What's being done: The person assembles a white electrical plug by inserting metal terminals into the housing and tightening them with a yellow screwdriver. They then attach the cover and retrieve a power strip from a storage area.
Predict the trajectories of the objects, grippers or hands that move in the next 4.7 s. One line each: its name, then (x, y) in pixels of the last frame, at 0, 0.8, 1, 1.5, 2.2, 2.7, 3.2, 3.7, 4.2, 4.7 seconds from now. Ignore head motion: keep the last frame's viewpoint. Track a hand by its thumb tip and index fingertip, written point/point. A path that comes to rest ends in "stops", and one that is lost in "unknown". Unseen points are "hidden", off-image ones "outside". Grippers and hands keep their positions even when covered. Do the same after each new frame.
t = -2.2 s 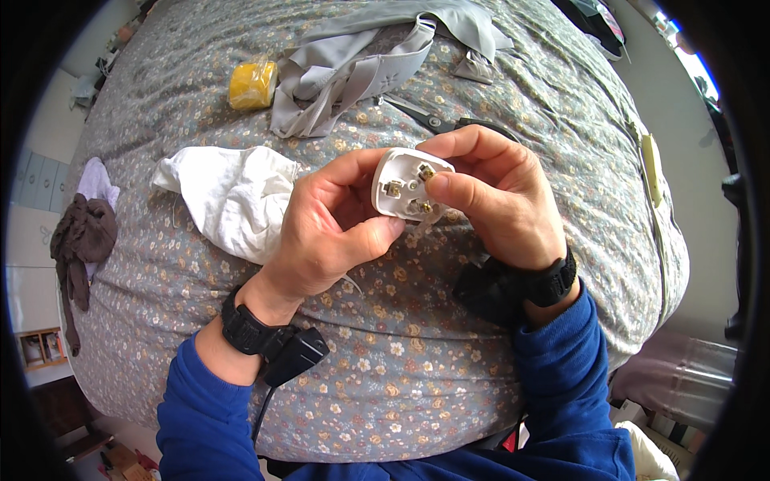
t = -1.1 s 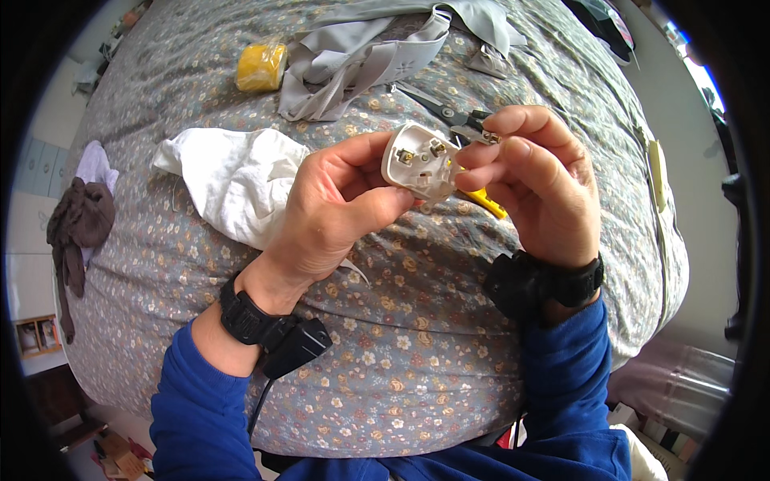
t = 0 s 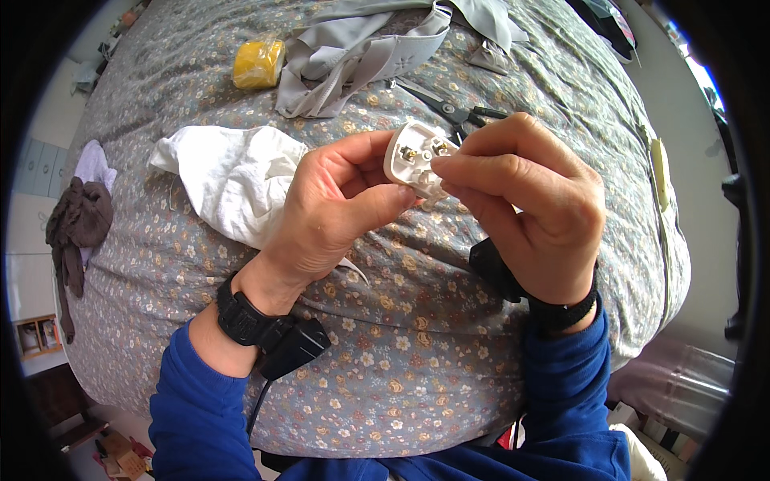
white plug housing with terminals: (421, 160) (427, 160) (428, 160) (424, 161) (376, 113) (338, 83) (382, 105) (410, 135) (410, 144) (401, 153)
brass terminal pin: hidden (432, 178) (430, 178) (425, 178) (373, 127) (332, 93) (380, 112) (412, 150) (403, 162) (386, 150)
left hand: (412, 193)/(422, 143) (410, 199)/(424, 138) (410, 198)/(426, 134) (402, 194)/(423, 138) (347, 150)/(379, 96) (305, 114)/(331, 83) (352, 134)/(382, 103) (387, 171)/(407, 113) (380, 138)/(391, 117) (384, 145)/(402, 128)
right hand: (456, 185)/(451, 168) (447, 175)/(447, 105) (444, 174)/(436, 115) (521, 121)/(492, 92) (495, 128)/(483, 109) (551, 108)/(537, 90) (419, 173)/(436, 87) (414, 189)/(431, 104) (411, 193)/(431, 110) (395, 202)/(429, 124)

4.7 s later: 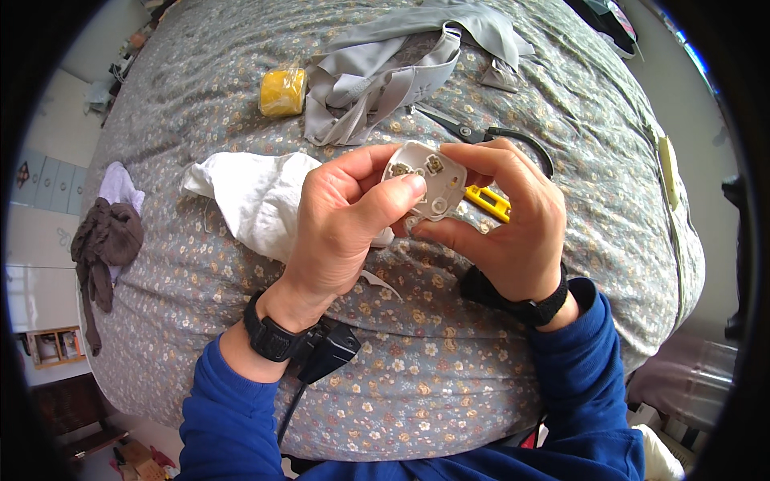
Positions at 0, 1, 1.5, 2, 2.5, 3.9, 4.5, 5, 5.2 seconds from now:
white plug housing with terminals: (426, 180) (390, 146) (411, 169) (418, 184) (403, 188) (259, 231) (310, 268) stops
brass terminal pin: (413, 178) (380, 159) (398, 179) (404, 194) hidden hidden (298, 279) stops
left hand: (412, 175)/(425, 156) (342, 133)/(371, 129) (360, 148)/(393, 158) (372, 164)/(400, 156) (378, 167)/(396, 161) (215, 231)/(244, 232) (260, 252)/(293, 232) (258, 251)/(293, 231) (253, 258)/(285, 224)
right hand: (422, 224)/(450, 153) (528, 141)/(532, 97) (546, 117)/(533, 106) (540, 122)/(528, 112) (625, 127)/(618, 117) (302, 236)/(299, 201) (310, 290)/(306, 258) (308, 303)/(316, 259) (310, 294)/(309, 248)

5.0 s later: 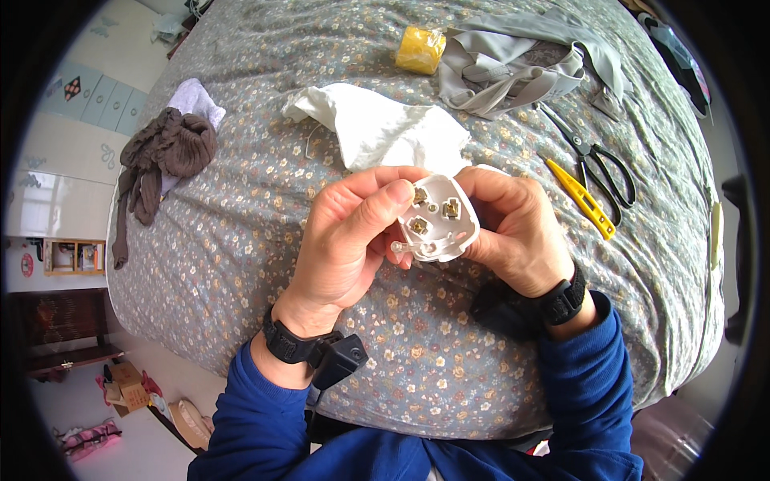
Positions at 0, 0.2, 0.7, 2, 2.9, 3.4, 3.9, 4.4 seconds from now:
white plug housing with terminals: (438, 218) (443, 214) (446, 214) (449, 204) (439, 204) (438, 201) (438, 203) (427, 208)
brass terminal pin: (419, 226) (425, 222) (429, 217) (432, 202) (419, 202) (421, 198) (415, 204) (410, 209)
left hand: (399, 182)/(427, 176) (397, 186)/(423, 167) (419, 215)/(428, 165) (386, 209)/(397, 196) (402, 214)/(390, 182) (390, 207)/(395, 189) (400, 214)/(410, 192) (419, 226)/(419, 171)
right hand: (433, 249)/(437, 211) (435, 241)/(437, 198) (435, 239)/(438, 193) (488, 208)/(455, 164) (477, 209)/(447, 169) (474, 209)/(444, 172) (473, 205)/(444, 178) (461, 215)/(437, 181)

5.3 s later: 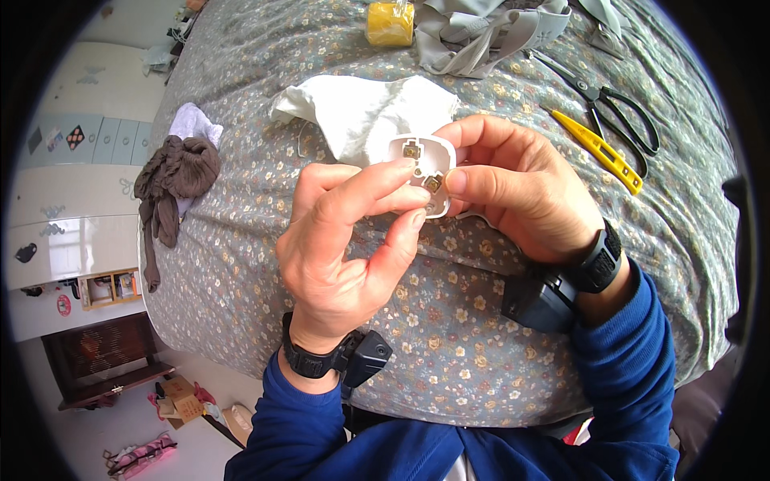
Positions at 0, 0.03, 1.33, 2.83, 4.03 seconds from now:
white plug housing with terminals: (422, 174) (422, 174) (431, 161) (434, 185) (409, 192)
brass terminal pin: hidden hidden (412, 158) (418, 189) hidden
left hand: (410, 209)/(408, 160) (410, 209)/(406, 160) (432, 226)/(404, 194) (391, 212)/(387, 145) (384, 198)/(386, 149)
right hand: (452, 180)/(429, 145) (452, 180)/(429, 145) (478, 157)/(448, 127) (459, 168)/(438, 154) (450, 193)/(422, 157)

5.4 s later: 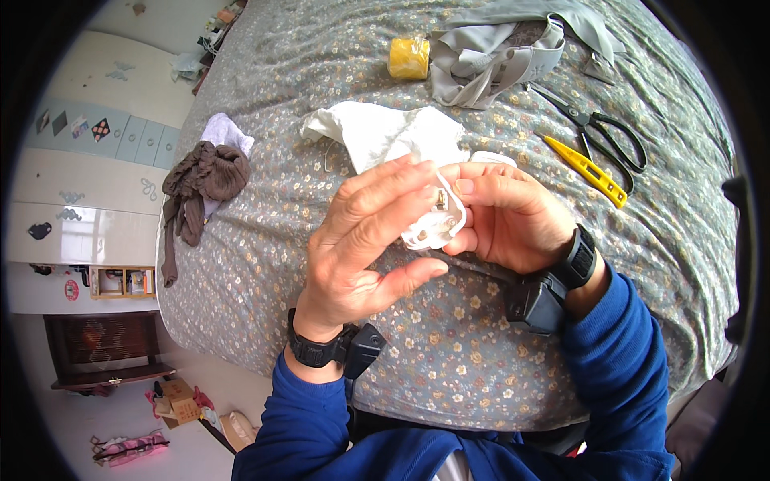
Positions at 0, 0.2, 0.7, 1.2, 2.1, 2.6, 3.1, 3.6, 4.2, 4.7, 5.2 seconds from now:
white plug housing with terminals: (434, 214) (436, 221) (440, 229) (319, 157) (307, 152) (422, 166) (433, 171) (434, 174) (457, 194) (447, 185) (445, 188)
left hand: (444, 265)/(433, 195) (430, 249)/(438, 202) (415, 237)/(440, 209) (317, 172)/(301, 128) (272, 178)/(284, 128) (397, 176)/(413, 137) (409, 174)/(427, 147) (418, 177)/(428, 145) (441, 210)/(438, 183) (439, 215)/(451, 205) (430, 208)/(435, 188)
right hand: (463, 180)/(422, 181) (461, 174)/(424, 187) (457, 179)/(423, 194) (456, 157)/(423, 163) (451, 138)/(431, 145) (468, 131)/(437, 132) (456, 158)/(424, 139) (462, 158)/(431, 144) (482, 191)/(445, 145) (485, 195)/(443, 160) (480, 195)/(444, 156)

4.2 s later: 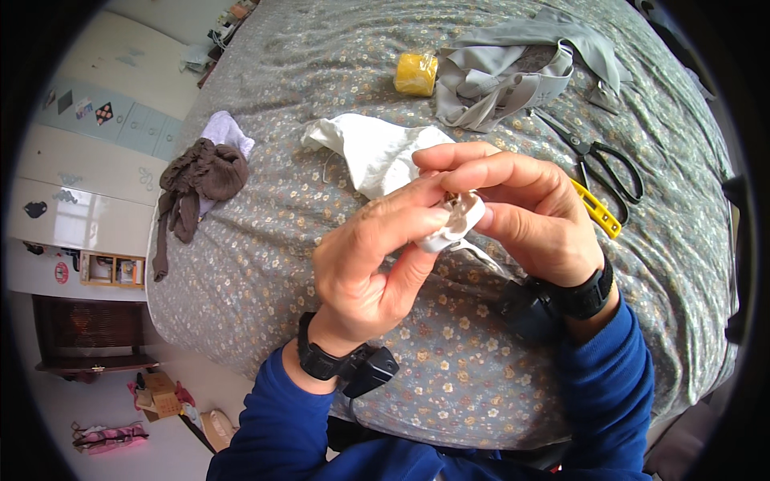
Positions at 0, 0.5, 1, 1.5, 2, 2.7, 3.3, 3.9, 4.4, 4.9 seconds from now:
white plug housing with terminals: (454, 220) (445, 209) (442, 212) (442, 218) (432, 209) (435, 209) (434, 205) (438, 204) (558, 97) (546, 101)
white plug cover: (487, 197) (487, 197) (487, 197) (487, 197) (487, 197) (487, 197) (487, 197) (487, 197) (487, 197) (439, 148)
brass terminal pin: hidden hidden hidden hidden hidden (424, 224) (424, 223) (430, 220) (554, 101) (539, 105)
left hand: (437, 233)/(436, 208) (435, 237)/(447, 230) (426, 230)/(433, 212) (431, 231)/(445, 195) (423, 237)/(435, 223) (434, 248)/(442, 233) (428, 242)/(446, 235) (421, 233)/(449, 224) (426, 201)/(429, 187) (411, 147)/(450, 108)
right hand: (479, 219)/(446, 171) (481, 223)/(442, 183) (476, 222)/(443, 180) (473, 218)/(440, 187) (476, 205)/(442, 184) (482, 207)/(442, 181) (473, 221)/(441, 174) (468, 214)/(442, 175) (601, 118)/(572, 87) (586, 120)/(558, 93)

